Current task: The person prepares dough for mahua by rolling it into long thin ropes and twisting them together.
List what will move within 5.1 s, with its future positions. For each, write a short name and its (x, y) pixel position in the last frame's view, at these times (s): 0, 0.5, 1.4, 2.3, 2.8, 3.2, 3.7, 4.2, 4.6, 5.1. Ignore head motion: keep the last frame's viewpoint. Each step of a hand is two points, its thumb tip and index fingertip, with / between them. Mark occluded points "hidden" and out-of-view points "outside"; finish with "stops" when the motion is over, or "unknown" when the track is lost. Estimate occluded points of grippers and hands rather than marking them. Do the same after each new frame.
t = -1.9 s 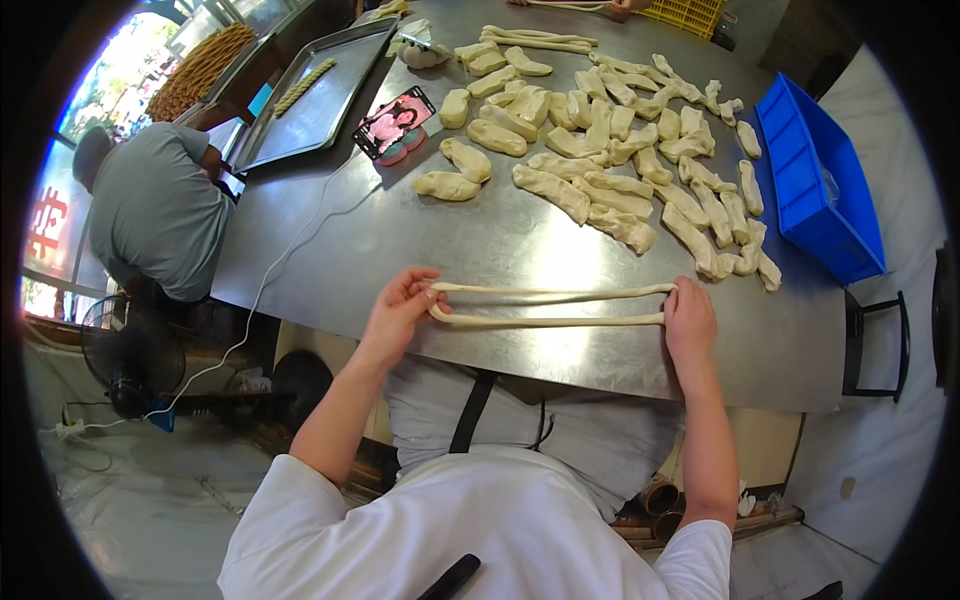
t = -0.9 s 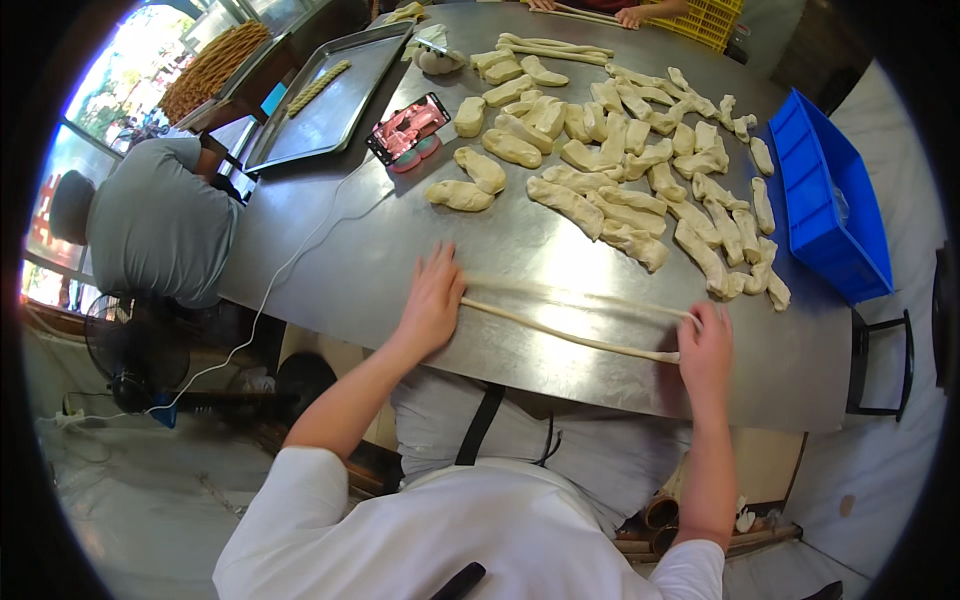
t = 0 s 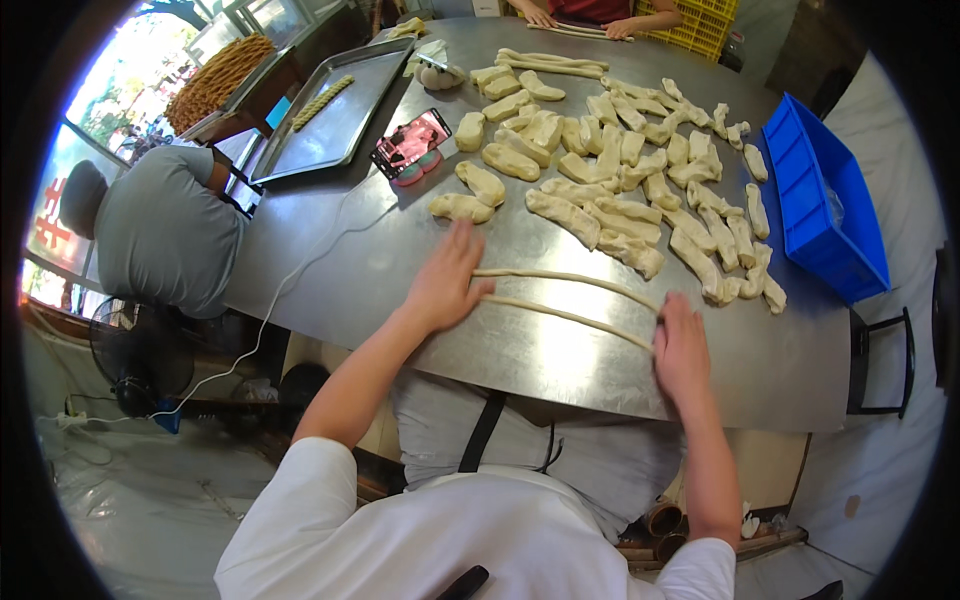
long dough rope: (567, 300) (560, 345) (568, 310) (558, 307) (554, 325) (551, 315) (562, 285) (564, 327) (561, 332) (558, 289)
left hand: (488, 300)/(480, 243) (478, 347)/(476, 289) (508, 292)/(487, 240) (515, 329)/(519, 272) (518, 339)/(510, 284) (532, 336)/(523, 283) (560, 301)/(553, 248) (547, 364)/(556, 306) (555, 368)/(563, 314) (594, 298)/(573, 244)
right hand: (666, 329)/(669, 326) (668, 375)/(670, 367) (685, 329)/(688, 314) (646, 359)/(653, 348) (666, 373)/(672, 363) (676, 351)/(677, 355) (656, 318)/(664, 297) (668, 379)/(673, 368) (665, 388)/(669, 368) (674, 318)/(679, 313)

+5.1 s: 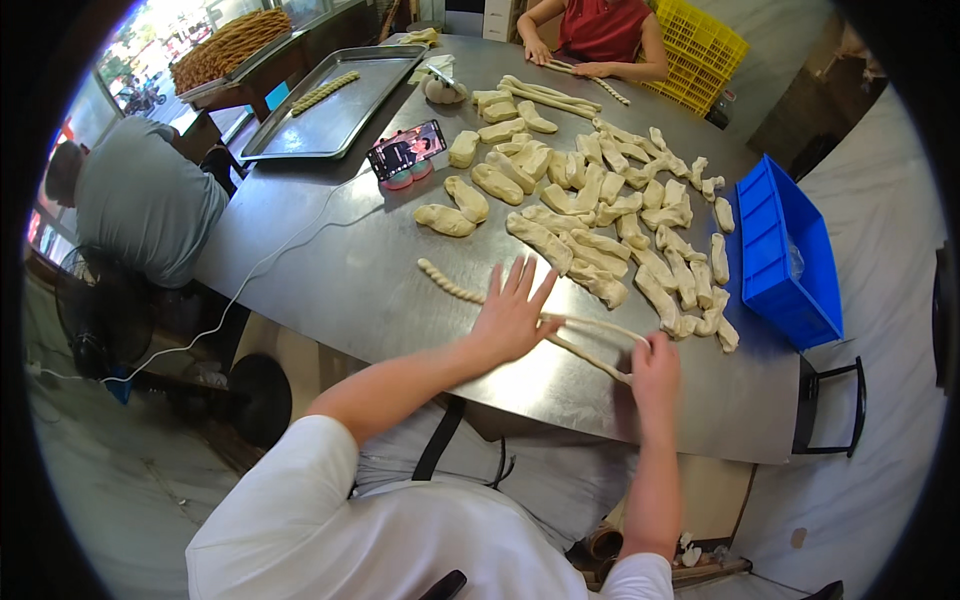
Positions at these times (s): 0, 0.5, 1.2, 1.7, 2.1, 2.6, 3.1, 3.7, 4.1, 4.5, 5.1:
long dough rope: (528, 312) (518, 327) (513, 321) (502, 342) (503, 334) (517, 311) (511, 333) (518, 335) (518, 322) (523, 308) (523, 316)
left hand: (561, 324)/(549, 271) (545, 380)/(566, 331) (555, 370)/(573, 320) (551, 397)/(565, 343) (571, 385)/(579, 329) (584, 377)/(597, 324) (583, 400)/(597, 342) (581, 432)/(603, 379) (610, 393)/(616, 338) (622, 384)/(632, 329) (625, 396)/(634, 341)
right hand: (633, 352)/(637, 348) (608, 391)/(617, 366) (607, 381)/(612, 362) (618, 403)/(624, 392) (622, 385)/(627, 386) (617, 369)/(623, 357) (621, 383)/(626, 373) (617, 413)/(626, 400) (621, 382)/(629, 377) (627, 370)/(635, 363) (633, 378)/(640, 371)

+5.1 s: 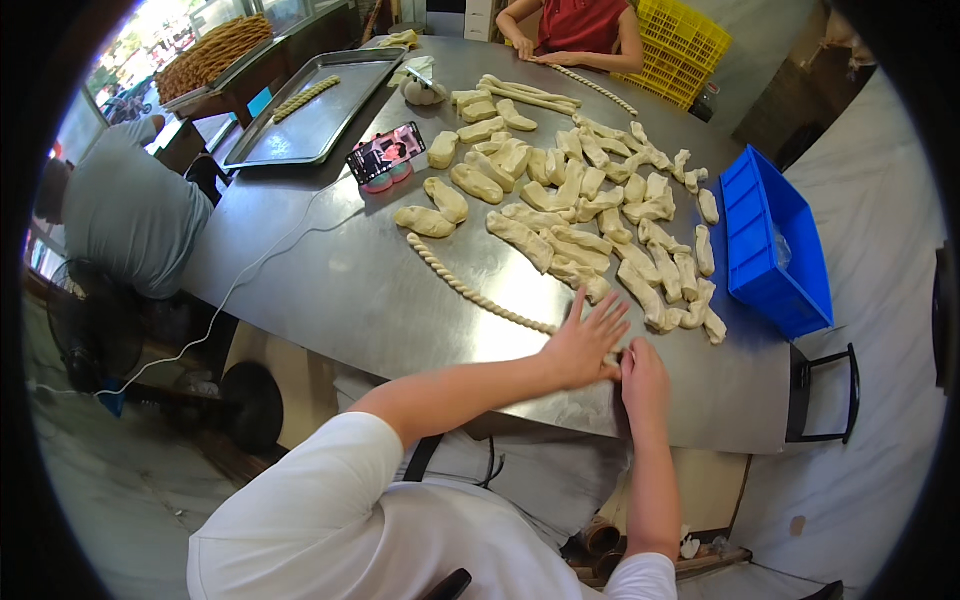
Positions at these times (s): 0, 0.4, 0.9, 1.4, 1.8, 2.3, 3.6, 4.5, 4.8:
long dough rope: (507, 313) (512, 304) (513, 323) (521, 301) (530, 309) (522, 303) (485, 358) (552, 313) (543, 284)
left hand: (613, 390)/(620, 334) (611, 401)/(626, 345) (608, 422)/(626, 363) (616, 407)/(639, 350) (604, 435)/(628, 380) (630, 404)/(641, 350) (356, 304)/(352, 291) (384, 285)/(381, 290) (377, 272)/(377, 254)
right hand: (620, 372)/(627, 364) (619, 382)/(627, 378) (622, 391)/(628, 388) (626, 383)/(634, 373) (617, 405)/(625, 390) (645, 381)/(646, 372) (631, 371)/(629, 355) (721, 407)/(723, 415) (648, 418)/(663, 398)

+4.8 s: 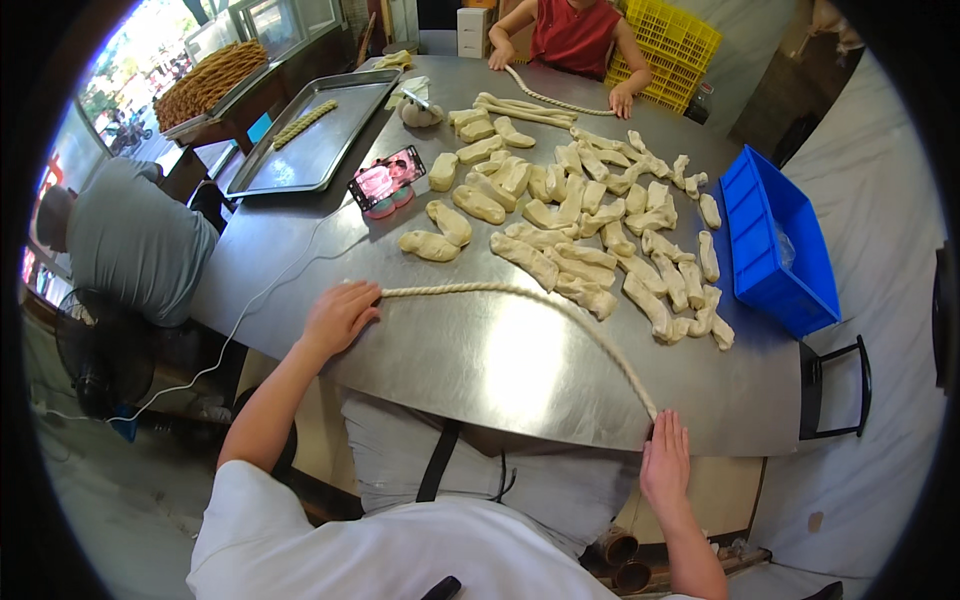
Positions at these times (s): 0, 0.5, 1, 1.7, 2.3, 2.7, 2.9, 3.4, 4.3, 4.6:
long dough rope: (546, 298) (507, 360) (550, 300) (541, 289) (546, 286) (535, 312) (539, 339) (566, 320) (547, 310) (519, 431)
left hand: (379, 297)/(379, 279) (351, 281)/(347, 276) (375, 358)/(369, 340) (357, 285)/(354, 280) (345, 273)/(343, 267) (344, 335)/(340, 323) (342, 276)/(338, 274) (400, 332)/(396, 315) (348, 324)/(334, 299) (328, 338)/(331, 328)
right hand: (660, 423)/(675, 403) (700, 377)/(701, 369) (667, 450)/(671, 441) (666, 423)/(686, 397) (698, 401)/(700, 402) (700, 413)/(707, 404) (726, 384)/(725, 377) (414, 331)/(417, 316) (715, 391)/(714, 393) (814, 406)/(806, 404)

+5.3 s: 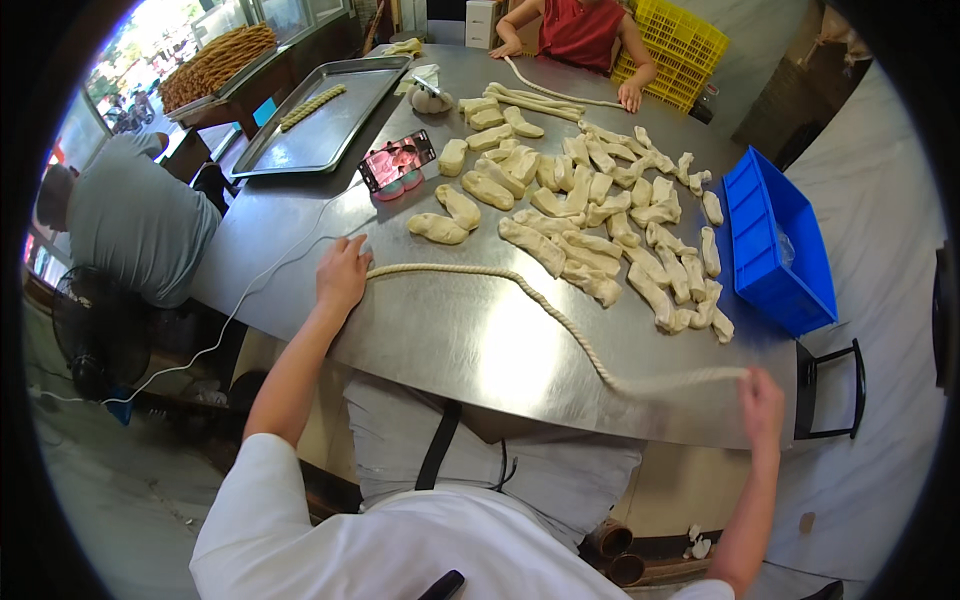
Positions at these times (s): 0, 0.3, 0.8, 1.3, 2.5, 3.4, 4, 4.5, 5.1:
long dough rope: (558, 315) (569, 328) (519, 399) (571, 322) (551, 359) (605, 323) (505, 395) (580, 301) (584, 358)
left hand: (367, 267)/(360, 249) (364, 367)/(365, 350) (314, 246)/(310, 241) (365, 303)/(356, 282) (470, 328)/(470, 322) (375, 259)/(374, 246) (281, 277)/(283, 268) (359, 267)/(356, 262) (357, 261)/(357, 253)
right hand: (736, 397)/(739, 394) (717, 501)/(722, 490) (803, 408)/(801, 411) (731, 438)/(737, 432) (690, 405)/(688, 411) (759, 436)/(760, 435) (806, 459)/(804, 457) (762, 443)/(765, 448) (784, 427)/(785, 429)

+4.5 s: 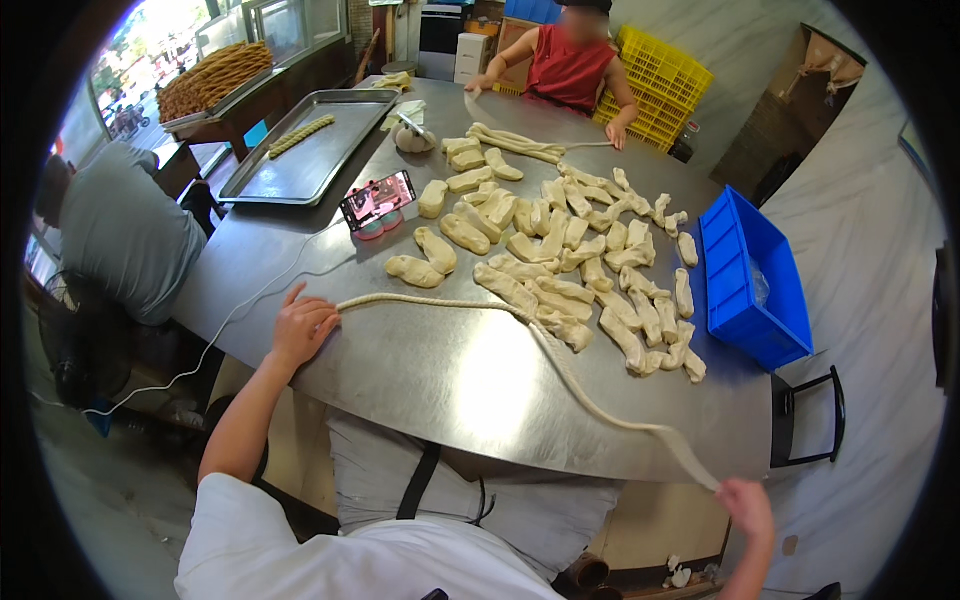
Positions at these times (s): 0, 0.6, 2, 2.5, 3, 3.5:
long dough rope: (545, 345) (549, 401) (539, 403) (566, 329) (508, 432) (520, 354)
left hand: (330, 308)/(327, 303) (328, 302)/(329, 295) (328, 296)/(327, 290) (327, 389)/(326, 377) (261, 338)/(265, 332) (377, 345)/(380, 338)
right hand: (735, 471)/(738, 476) (757, 454)/(758, 456) (740, 460)/(737, 468) (757, 476)/(755, 473) (831, 429)/(834, 428) (492, 384)/(494, 379)

